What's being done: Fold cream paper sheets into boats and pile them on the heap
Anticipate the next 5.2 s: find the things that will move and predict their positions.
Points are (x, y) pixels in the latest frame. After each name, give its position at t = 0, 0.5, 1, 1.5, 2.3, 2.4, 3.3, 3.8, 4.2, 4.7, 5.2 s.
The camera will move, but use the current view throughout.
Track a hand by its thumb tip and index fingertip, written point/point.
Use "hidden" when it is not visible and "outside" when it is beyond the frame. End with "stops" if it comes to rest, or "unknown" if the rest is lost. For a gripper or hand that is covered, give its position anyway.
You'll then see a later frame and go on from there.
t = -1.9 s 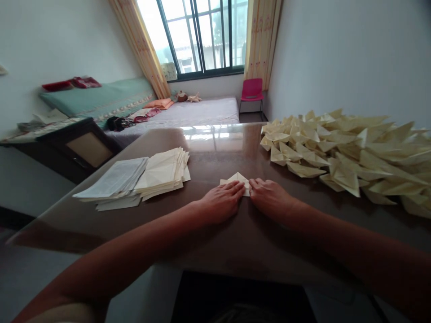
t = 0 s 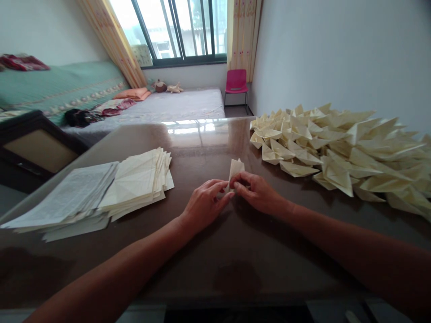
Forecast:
folded cream paper: (235, 176) (227, 187) (223, 187) (223, 188) (226, 183) (226, 183) (224, 184) (227, 182) stops
left hand: (232, 194)/(231, 186) (222, 186)/(224, 186) (213, 186)/(218, 178) (212, 187)/(220, 182) (215, 185)/(217, 184) (215, 184)/(218, 182) (211, 186)/(218, 179) (223, 198)/(234, 191) (224, 198)/(234, 191) (210, 199)/(219, 192) (214, 199)/(224, 189)
right hand: (235, 187)/(232, 189) (236, 198)/(230, 182) (237, 197)/(233, 190) (236, 198)/(233, 195) (240, 180)/(238, 181) (240, 180)/(238, 180) (240, 182)/(237, 181) (240, 181)/(237, 181) (239, 195)/(233, 189) (251, 196)/(243, 191) (242, 195)/(234, 188)

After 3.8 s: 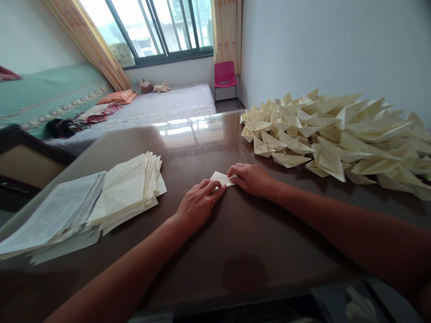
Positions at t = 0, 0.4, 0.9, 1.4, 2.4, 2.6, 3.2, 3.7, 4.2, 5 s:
folded cream paper: (220, 180) (221, 178) (221, 181) (220, 180) (216, 180) (216, 180) (218, 190) (221, 189) (222, 190) (226, 191)
left hand: (217, 197)/(228, 189) (218, 198)/(228, 189) (205, 200)/(213, 192) (208, 199)/(218, 188) (220, 196)/(225, 191) (218, 196)/(224, 189) (225, 201)/(230, 194) (226, 197)/(227, 195) (226, 198)/(231, 191) (224, 193)/(229, 185)
right hand: (233, 178)/(231, 178) (233, 193)/(227, 187) (245, 192)/(238, 188) (236, 192)/(228, 186) (241, 189)/(232, 179) (236, 176)/(234, 178) (237, 192)/(236, 190) (246, 193)/(240, 196) (233, 191)/(235, 189) (237, 194)/(238, 197)

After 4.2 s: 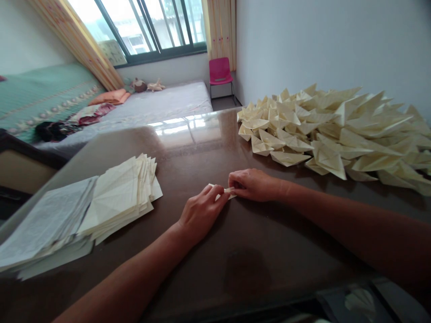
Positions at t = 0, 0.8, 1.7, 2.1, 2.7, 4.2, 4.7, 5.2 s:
folded cream paper: (221, 192) (224, 192) (213, 203) (213, 209) (217, 214) (216, 211) (233, 189) (231, 192)
left hand: (225, 201)/(229, 193) (222, 195)/(227, 186) (226, 198)/(213, 189) (226, 199)/(214, 193) (225, 202)/(215, 197) (224, 198)/(223, 192) (228, 209)/(232, 197) (234, 219)/(231, 198)
right hand: (232, 192)/(234, 190) (236, 196)/(237, 199) (235, 198)/(233, 195) (234, 198)/(230, 194) (235, 198)/(229, 194) (232, 198)/(235, 199) (245, 192)/(256, 198) (220, 183)/(213, 180)

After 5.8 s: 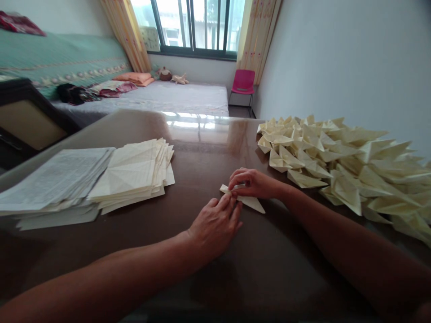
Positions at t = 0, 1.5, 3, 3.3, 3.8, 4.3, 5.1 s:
folded cream paper: (245, 199) (247, 201) (246, 200) (246, 202) (246, 209) (246, 204) (236, 192)
left hand: (242, 222)/(242, 204) (243, 224)/(244, 204) (227, 191)/(221, 191) (225, 191)/(221, 193) (225, 193)/(220, 195) (223, 190)/(220, 194) (222, 188)/(218, 194)
right hand: (233, 195)/(229, 192) (232, 189)/(235, 191) (230, 188)/(231, 183) (229, 189)/(227, 188) (230, 193)/(230, 196) (230, 192)/(231, 195) (227, 182)/(226, 183)

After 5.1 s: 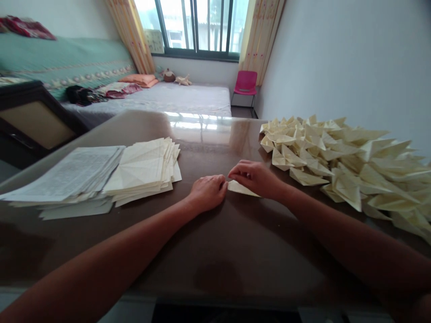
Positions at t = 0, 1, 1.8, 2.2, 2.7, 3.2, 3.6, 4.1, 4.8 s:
folded cream paper: (240, 188) (233, 188) (230, 174) (230, 186) (229, 186) (231, 187) (233, 189) (234, 190) (231, 195)
left hand: (226, 184)/(223, 190) (225, 185)/(220, 194) (235, 184)/(229, 168) (227, 182)/(232, 168) (219, 186)/(232, 166) (222, 184)/(226, 178) (221, 189)/(227, 185) (226, 193)/(225, 194) (230, 180)/(229, 182)
right hand: (232, 177)/(231, 179) (237, 190)/(228, 189) (236, 180)/(229, 176) (231, 178)/(226, 177) (236, 182)/(228, 173) (237, 184)/(235, 178) (242, 186)/(236, 183) (247, 193)/(238, 190) (234, 188)/(235, 177)

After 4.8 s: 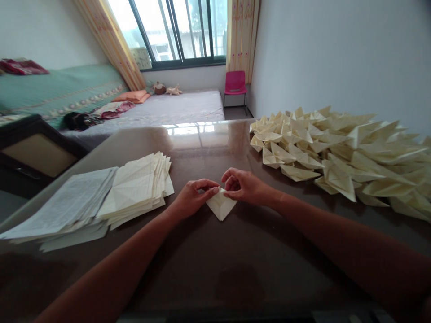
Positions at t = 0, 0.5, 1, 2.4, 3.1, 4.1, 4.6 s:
folded cream paper: (222, 204) (221, 210) (222, 206) (222, 191) (226, 188) stops
left hand: (218, 189)/(220, 189) (214, 195)/(221, 194) (214, 191)/(218, 192) (221, 191)/(221, 186) (221, 200)/(226, 194) (218, 192)/(220, 190) (216, 186)/(219, 178)
right hand: (224, 196)/(224, 184) (225, 201)/(221, 189) (222, 197)/(223, 185) (225, 187)/(227, 183) (230, 183)/(230, 181) (232, 187)/(229, 190) (230, 182)/(227, 178)

